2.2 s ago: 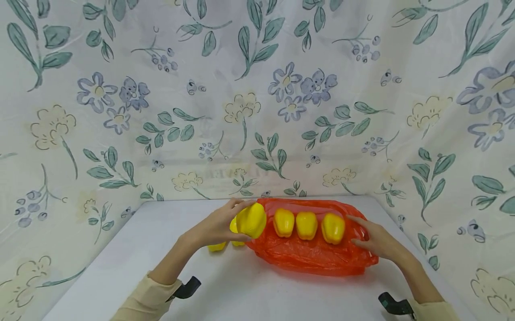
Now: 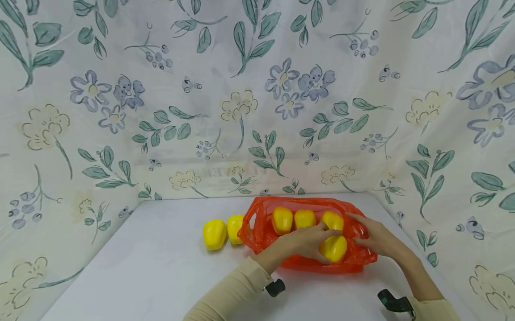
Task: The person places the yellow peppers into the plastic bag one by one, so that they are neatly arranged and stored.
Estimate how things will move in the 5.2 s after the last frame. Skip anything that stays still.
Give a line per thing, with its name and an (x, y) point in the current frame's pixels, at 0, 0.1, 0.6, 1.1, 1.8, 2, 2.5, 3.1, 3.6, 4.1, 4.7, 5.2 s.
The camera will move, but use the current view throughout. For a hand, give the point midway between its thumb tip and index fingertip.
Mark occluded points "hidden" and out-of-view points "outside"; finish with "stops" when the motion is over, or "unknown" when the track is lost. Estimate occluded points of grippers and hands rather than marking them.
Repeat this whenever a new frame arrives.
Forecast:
yellow bell pepper: (215, 235) (215, 235) (215, 235) (215, 235) (215, 235) (215, 235) (215, 235) (213, 235) (214, 234) (214, 234) (211, 229) (214, 222)
left hand: (332, 249) (332, 250) (331, 250) (304, 236) (246, 221) (236, 222) (216, 225) (212, 231) (213, 234) (213, 234) (210, 228) (213, 221)

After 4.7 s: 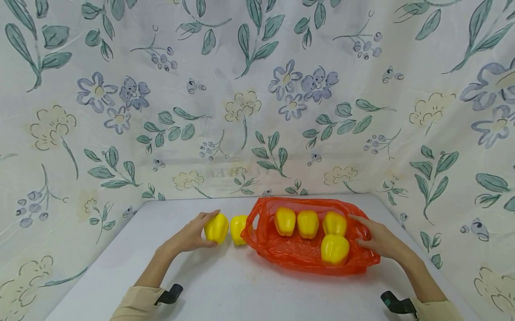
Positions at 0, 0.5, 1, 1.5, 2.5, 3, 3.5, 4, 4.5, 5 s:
yellow bell pepper: (216, 228) (219, 220) (226, 216) (242, 218) (280, 227) (293, 235) (302, 240) (305, 245) stops
left hand: (214, 228) (217, 221) (224, 217) (240, 220) (277, 230) (292, 236) (301, 240) (304, 245) stops

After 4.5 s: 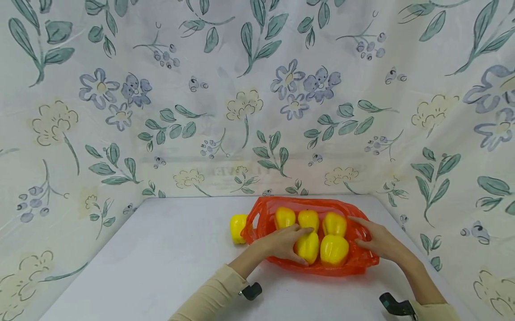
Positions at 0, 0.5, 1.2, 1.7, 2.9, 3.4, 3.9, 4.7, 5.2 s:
yellow bell pepper: (238, 228) (238, 228) (238, 228) (238, 228) (239, 226) (239, 227) (238, 225) (235, 207) (247, 206)
left hand: (307, 247) (305, 247) (270, 230) (243, 221) (238, 227) (238, 227) (235, 226) (231, 209) (242, 207)

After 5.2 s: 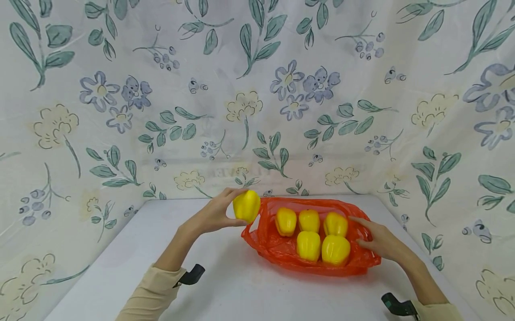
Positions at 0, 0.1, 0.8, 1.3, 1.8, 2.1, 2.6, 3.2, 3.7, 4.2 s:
yellow bell pepper: (247, 207) (250, 207) (269, 214) (275, 224) (279, 231) (281, 235) (283, 239) stops
left hand: (242, 208) (246, 208) (265, 215) (273, 224) (276, 232) (279, 235) (281, 239) stops

